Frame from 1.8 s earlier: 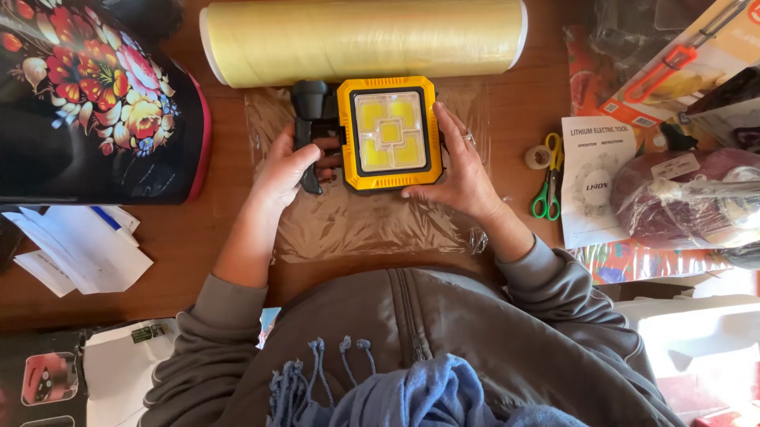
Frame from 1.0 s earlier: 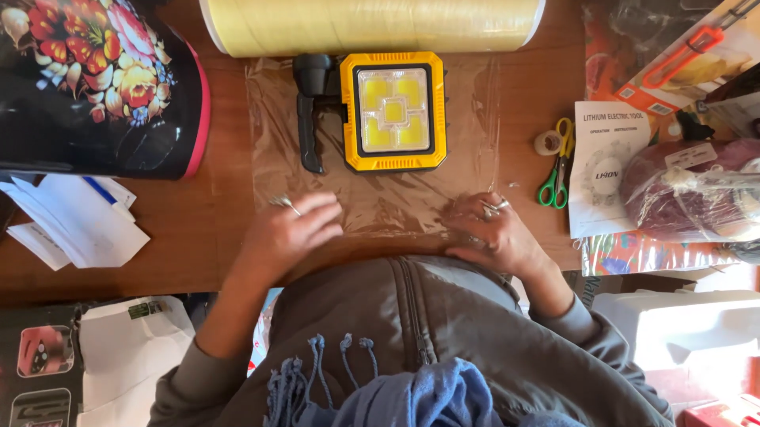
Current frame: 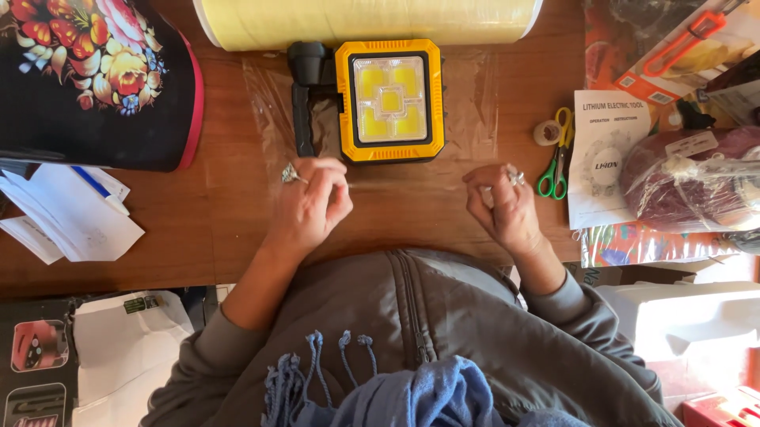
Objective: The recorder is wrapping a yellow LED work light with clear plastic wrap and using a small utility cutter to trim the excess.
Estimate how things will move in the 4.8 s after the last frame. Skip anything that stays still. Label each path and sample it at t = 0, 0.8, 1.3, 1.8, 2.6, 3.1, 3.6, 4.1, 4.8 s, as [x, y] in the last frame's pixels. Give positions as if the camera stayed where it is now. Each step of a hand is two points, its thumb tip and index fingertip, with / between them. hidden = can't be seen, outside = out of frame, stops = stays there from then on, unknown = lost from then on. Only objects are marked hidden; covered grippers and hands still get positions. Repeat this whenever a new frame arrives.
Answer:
clear plastic wrap sheet: [380, 148] [385, 135] [383, 137] [384, 138] [381, 139] [375, 137] [375, 137] [371, 137] [379, 179]
left hand: [343, 184]/[336, 185] [339, 142]/[331, 144] [340, 138]/[333, 136] [315, 157]/[292, 139] [282, 164]/[269, 163] [363, 191]/[360, 174] [381, 185]/[381, 149] [381, 167]/[377, 140] [308, 215]/[310, 207]
right hand: [472, 187]/[477, 183] [515, 109]/[523, 102] [412, 191]/[389, 167] [408, 185]/[390, 162] [408, 188]/[390, 163] [406, 186]/[396, 153] [422, 182]/[436, 118] [468, 143]/[491, 89] [490, 212]/[484, 204]

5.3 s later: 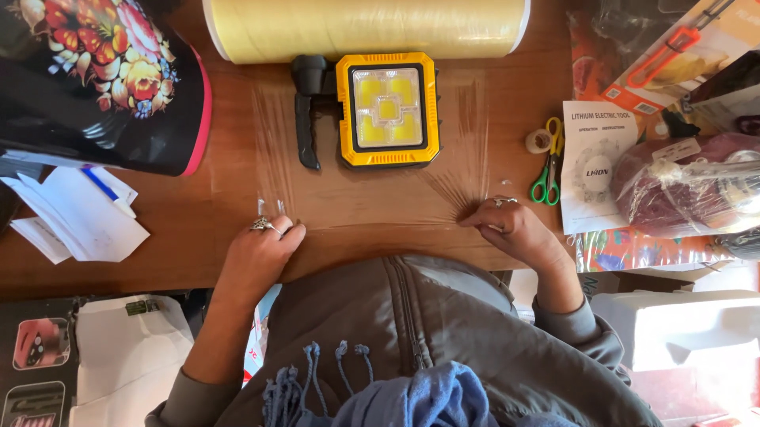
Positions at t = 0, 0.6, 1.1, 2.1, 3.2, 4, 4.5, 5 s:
yellow LED work light: [379, 109] [385, 120] [382, 105] [376, 69] [379, 63] stops
clear plastic wrap sheet: [374, 185] [379, 197] [376, 183] [375, 163] [375, 141] [385, 79] [381, 79] [379, 83]
left hand: [287, 240]/[294, 235] [381, 230]/[387, 209] [380, 233]/[393, 218] [377, 235]/[386, 216] [292, 200]/[283, 197] [277, 39]/[269, 35] [362, 104]/[361, 73] [387, 132]/[376, 72]
right hand: [480, 231]/[465, 224] [399, 198]/[385, 153] [399, 167]/[378, 129] [411, 148]/[405, 103] [507, 183]/[516, 166] [514, 46]/[517, 42] [455, 117]/[460, 103] [394, 138]/[401, 76]

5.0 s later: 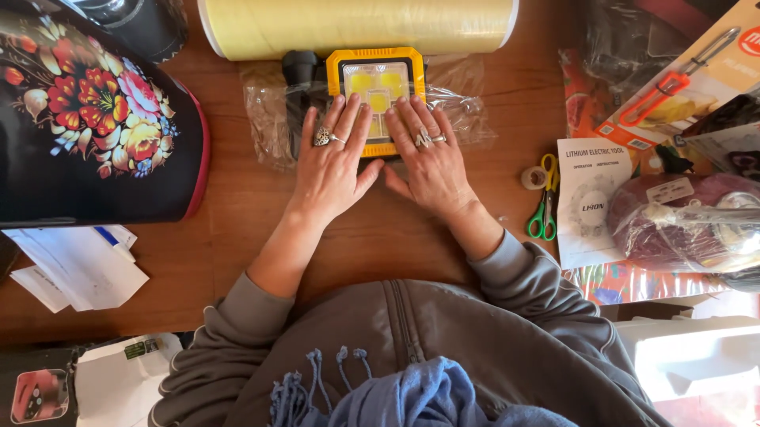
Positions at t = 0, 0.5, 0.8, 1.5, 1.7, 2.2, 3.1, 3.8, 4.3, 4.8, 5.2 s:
left hand: [379, 162]/[366, 106] [388, 164]/[362, 95] [389, 156]/[355, 84] [346, 145]/[285, 62] [390, 177]/[343, 83] [333, 151]/[279, 96] [311, 158]/[310, 145] [323, 166]/[328, 145] [315, 119]/[318, 89] [309, 95]/[310, 81] [306, 90]/[302, 89]
right hand: [385, 168]/[391, 109] [393, 172]/[397, 97] [385, 170]/[400, 92] stops

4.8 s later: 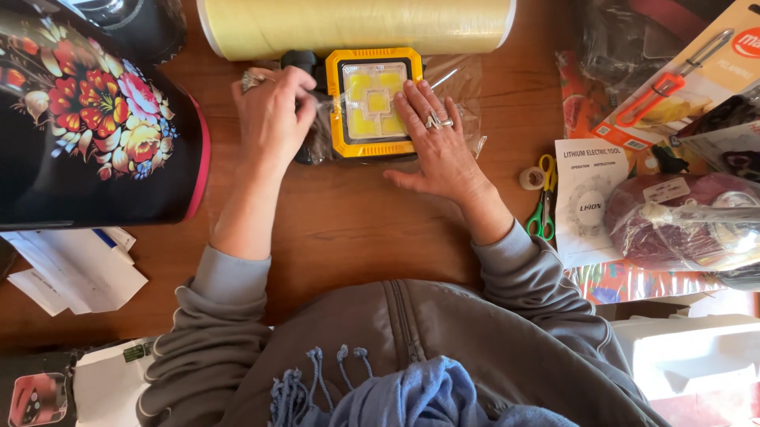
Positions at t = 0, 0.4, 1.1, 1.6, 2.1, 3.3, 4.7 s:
left hand: [310, 99]/[311, 85] [306, 94]/[302, 92] [323, 113]/[319, 95] [326, 106]/[318, 105] [314, 101]/[307, 106] [361, 173]/[349, 81] [298, 159]/[309, 132]
right hand: [388, 175]/[402, 93] [388, 175]/[402, 93] [387, 175]/[402, 92] [388, 175]/[401, 93] [388, 174]/[401, 92] [407, 169]/[404, 96] [411, 168]/[403, 98]

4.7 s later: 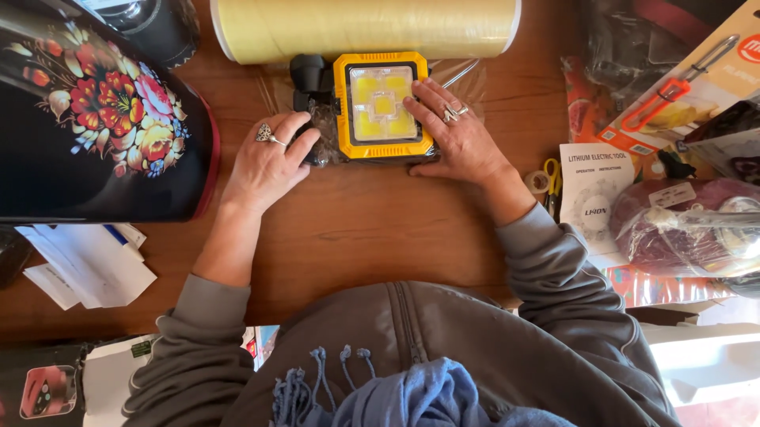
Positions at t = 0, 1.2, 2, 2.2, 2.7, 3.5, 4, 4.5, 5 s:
yellow LED work light: [373, 106] [382, 139] [391, 137] [389, 135] [391, 139] [384, 138] [383, 132] [382, 133] [388, 136]
clear plastic wrap sheet: [375, 115] [385, 145] [389, 140] [389, 139] [401, 140] [405, 139] [402, 135] [393, 136] [393, 140]
left hand: [304, 161]/[315, 133] [305, 189]/[309, 177] [330, 177]/[295, 109] [405, 172]/[379, 92] [431, 174]/[393, 96] [427, 171]/[391, 95] [406, 129]/[388, 78] [412, 164]/[387, 91] [423, 156]/[379, 94]
right hand: [415, 169]/[407, 100] [426, 193]/[424, 127] [440, 166]/[432, 101] [440, 166]/[436, 94] [485, 121]/[468, 110] [575, 64]/[602, 47] [326, 181]/[329, 53] [377, 137]/[396, 46] [409, 176]/[420, 81]

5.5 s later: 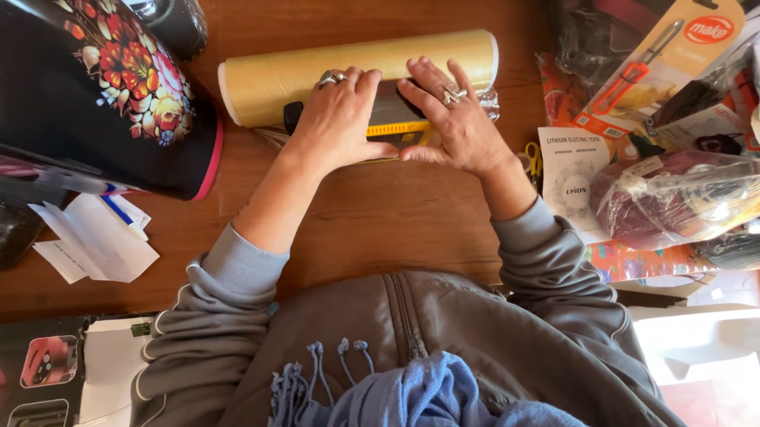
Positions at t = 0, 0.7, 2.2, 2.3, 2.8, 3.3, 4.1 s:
yellow LED work light: [380, 117] [382, 126] [375, 164] [373, 164] [374, 167] [371, 164] [365, 161]
clear plastic wrap sheet: [384, 120] [379, 129] [374, 165] [374, 164] [373, 167] [370, 165] [362, 163]
left hand: [395, 153]/[373, 76] [314, 140]/[318, 97] [319, 119]/[323, 112] [319, 116]/[322, 110] [320, 125]/[322, 117] [326, 125]/[321, 123] [408, 179]/[373, 118]
right hand: [398, 157]/[403, 82] [418, 158]/[428, 88] [414, 125]/[408, 112] [410, 123]/[408, 112] [410, 130]/[417, 122] [401, 131]/[431, 147] [424, 157]/[438, 142]

